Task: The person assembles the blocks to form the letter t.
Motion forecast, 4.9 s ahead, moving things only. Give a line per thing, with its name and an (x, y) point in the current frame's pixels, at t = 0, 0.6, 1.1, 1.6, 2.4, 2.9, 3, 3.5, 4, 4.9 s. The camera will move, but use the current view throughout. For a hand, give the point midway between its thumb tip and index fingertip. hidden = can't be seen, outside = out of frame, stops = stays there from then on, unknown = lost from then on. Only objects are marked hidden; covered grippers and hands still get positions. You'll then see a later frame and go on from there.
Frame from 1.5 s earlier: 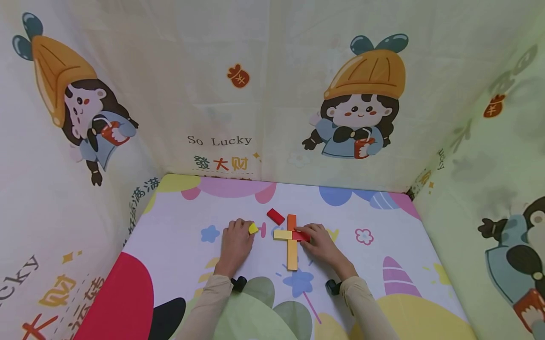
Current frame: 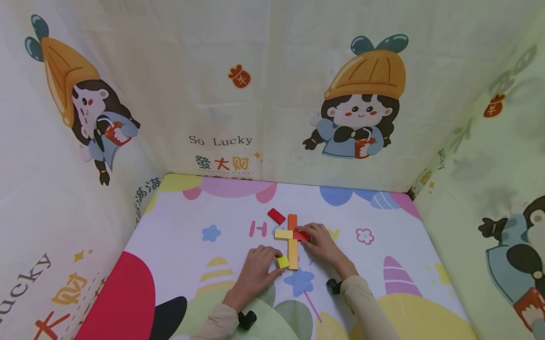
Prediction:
small yellow cube block: (283, 263) (291, 274) (295, 278) stops
left hand: (283, 268) (291, 278) (295, 284) (296, 285) (297, 284) (296, 284) (296, 284) (286, 263) (278, 230) (279, 218)

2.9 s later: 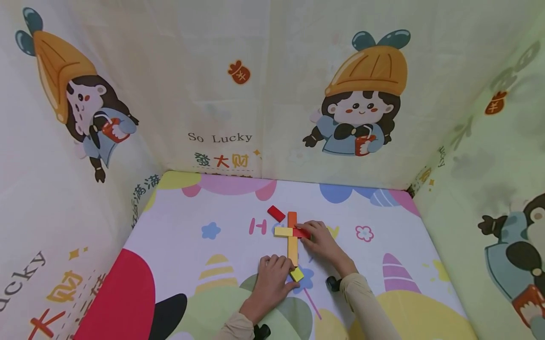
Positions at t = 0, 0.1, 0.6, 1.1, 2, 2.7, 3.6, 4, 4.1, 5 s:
red rectangular block: (276, 213) (276, 213) (276, 213) (276, 213) (277, 214) (280, 215) (297, 248) (305, 262) (308, 265) (316, 278)
left hand: (296, 282) (296, 282) (286, 261) (278, 228) (279, 216) (281, 218) (298, 251) (308, 265) (310, 269) (317, 283)

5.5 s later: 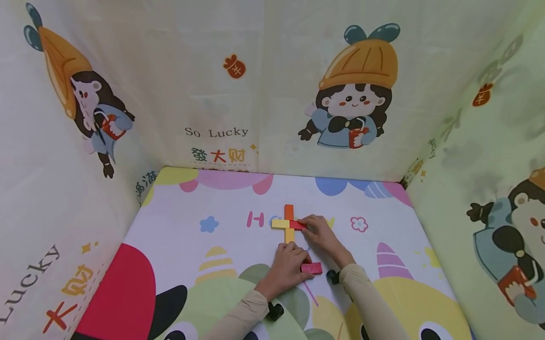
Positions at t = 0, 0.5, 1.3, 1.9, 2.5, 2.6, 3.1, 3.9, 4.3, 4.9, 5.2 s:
left hand: (312, 272) (313, 272) (292, 248) (296, 235) (300, 260) (299, 265) (298, 269) (297, 267) (297, 268) (297, 268) (298, 261)
right hand: (300, 228) (300, 228) (304, 227) (308, 232) (306, 259) (306, 262) (306, 273) (306, 275) (306, 275) (306, 275) (311, 271)

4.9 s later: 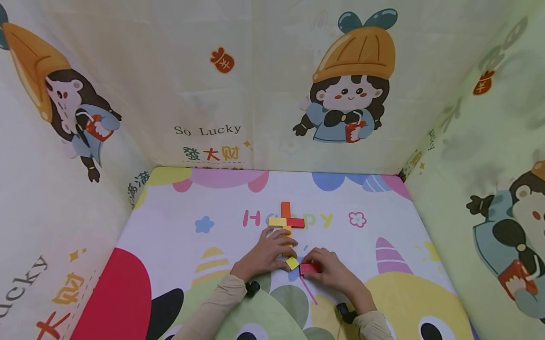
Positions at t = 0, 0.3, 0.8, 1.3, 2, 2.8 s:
left hand: (294, 268) (294, 260) (284, 241) (276, 228) (290, 254) unknown

